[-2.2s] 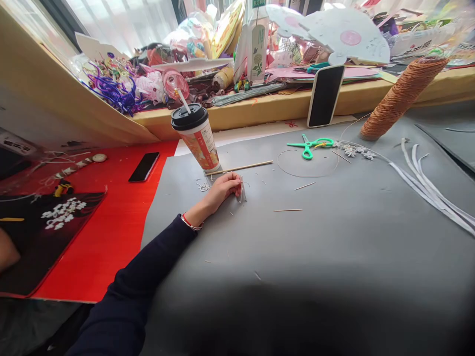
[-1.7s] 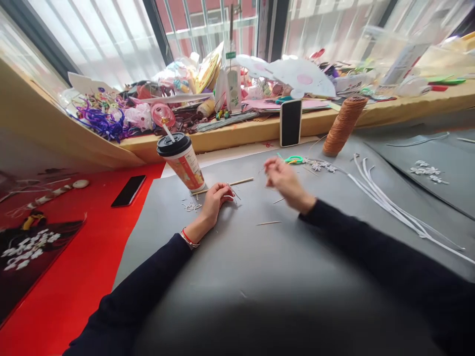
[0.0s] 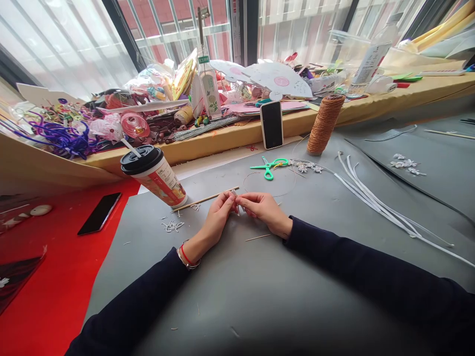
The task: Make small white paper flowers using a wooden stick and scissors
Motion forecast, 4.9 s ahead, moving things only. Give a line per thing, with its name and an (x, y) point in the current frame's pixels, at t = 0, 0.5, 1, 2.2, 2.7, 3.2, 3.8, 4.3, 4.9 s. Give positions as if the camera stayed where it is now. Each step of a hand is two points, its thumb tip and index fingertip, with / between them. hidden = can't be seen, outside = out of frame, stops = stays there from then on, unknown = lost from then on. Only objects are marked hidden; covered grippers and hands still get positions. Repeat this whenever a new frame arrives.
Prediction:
left hand: (235, 197)/(238, 200) (236, 199)/(239, 204) (236, 199)/(236, 198) (238, 204)/(241, 204) (237, 204)/(238, 203) (239, 205)/(239, 205) (241, 207)/(240, 207) (240, 207)/(238, 212) (240, 209)/(243, 212)
right hand: (239, 199)/(234, 201) (241, 193)/(246, 203) (245, 190)/(248, 195) (244, 200)/(242, 194) (243, 201)/(239, 193) (241, 203)/(238, 200) (241, 206)/(237, 204) stops

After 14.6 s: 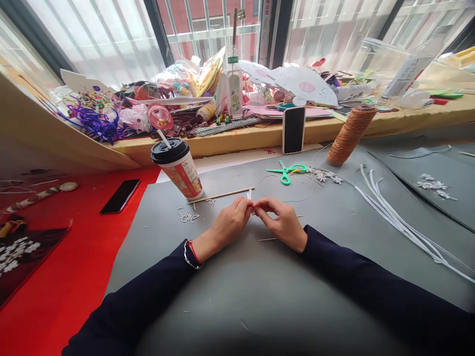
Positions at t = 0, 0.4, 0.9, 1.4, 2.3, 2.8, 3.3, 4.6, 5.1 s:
small white paper flower piece: (250, 202) (250, 203) (249, 205) (253, 208) (254, 207) (254, 206) (253, 208) (239, 198) (230, 189)
left hand: (251, 209)/(253, 208) (251, 212)/(254, 213) (251, 211)/(253, 212) (255, 211)/(254, 217) (252, 205)/(254, 212) (251, 207)/(251, 212) (253, 208)/(251, 213) (241, 200)/(243, 194) (235, 194)/(236, 188)
right hand: (257, 210)/(253, 208) (256, 213)/(252, 212) (256, 211)/(252, 212) (259, 211)/(254, 212) (260, 208)/(257, 209) (261, 210)/(258, 210) (256, 208)/(255, 208) (262, 192)/(258, 183) (292, 177)/(295, 177)

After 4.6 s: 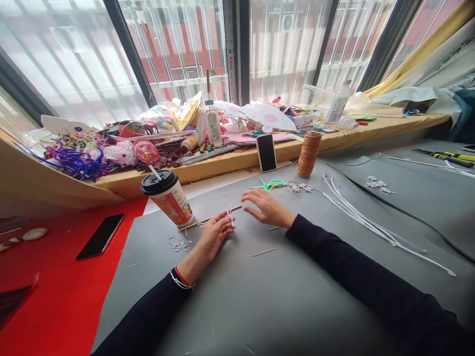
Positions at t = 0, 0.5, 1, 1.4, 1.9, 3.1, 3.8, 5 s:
small white paper flower piece: (230, 217) (220, 210) (217, 209) (215, 209) (220, 213) (215, 218) (218, 213) (226, 221)
green scissors: (267, 186) (267, 188) (258, 192) (245, 199) (242, 210) (239, 219) (243, 219) (244, 213)
left hand: (232, 218)/(233, 213) (226, 214)/(226, 208) (222, 211)/(222, 207) (218, 209)/(217, 206) (224, 218)/(222, 212) (224, 222)/(220, 215) (220, 216)/(220, 213) (222, 221)/(224, 220)
right hand: (249, 209)/(245, 201) (273, 192)/(276, 191) unknown

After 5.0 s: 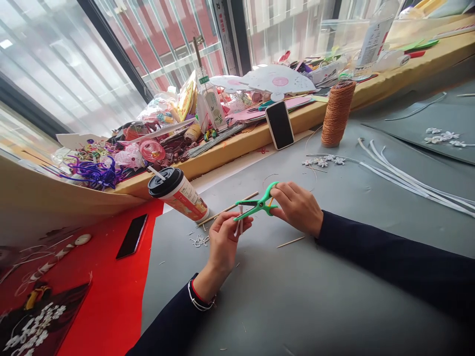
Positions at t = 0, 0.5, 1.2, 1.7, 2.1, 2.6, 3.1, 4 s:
small white paper flower piece: (240, 217) (237, 211) (244, 219) (244, 221) (243, 222) (235, 212) (245, 204) (257, 215)
green scissors: (260, 205) (259, 211) (256, 213) (256, 212) (256, 213) (272, 183) (268, 180) (268, 180)
left hand: (235, 217)/(238, 216) (237, 214)/(234, 205) (240, 217)/(239, 213) (239, 217)/(236, 214) (238, 217)/(235, 213) (236, 213)/(232, 206) (246, 205)/(243, 200) (255, 205)/(255, 210)
right hand: (269, 206)/(269, 198) (265, 213)/(267, 201) (262, 218)/(264, 209) (265, 212)/(265, 208) (265, 212)/(266, 210) (276, 189)/(277, 179) (255, 199)/(253, 197) (255, 204)/(259, 209)

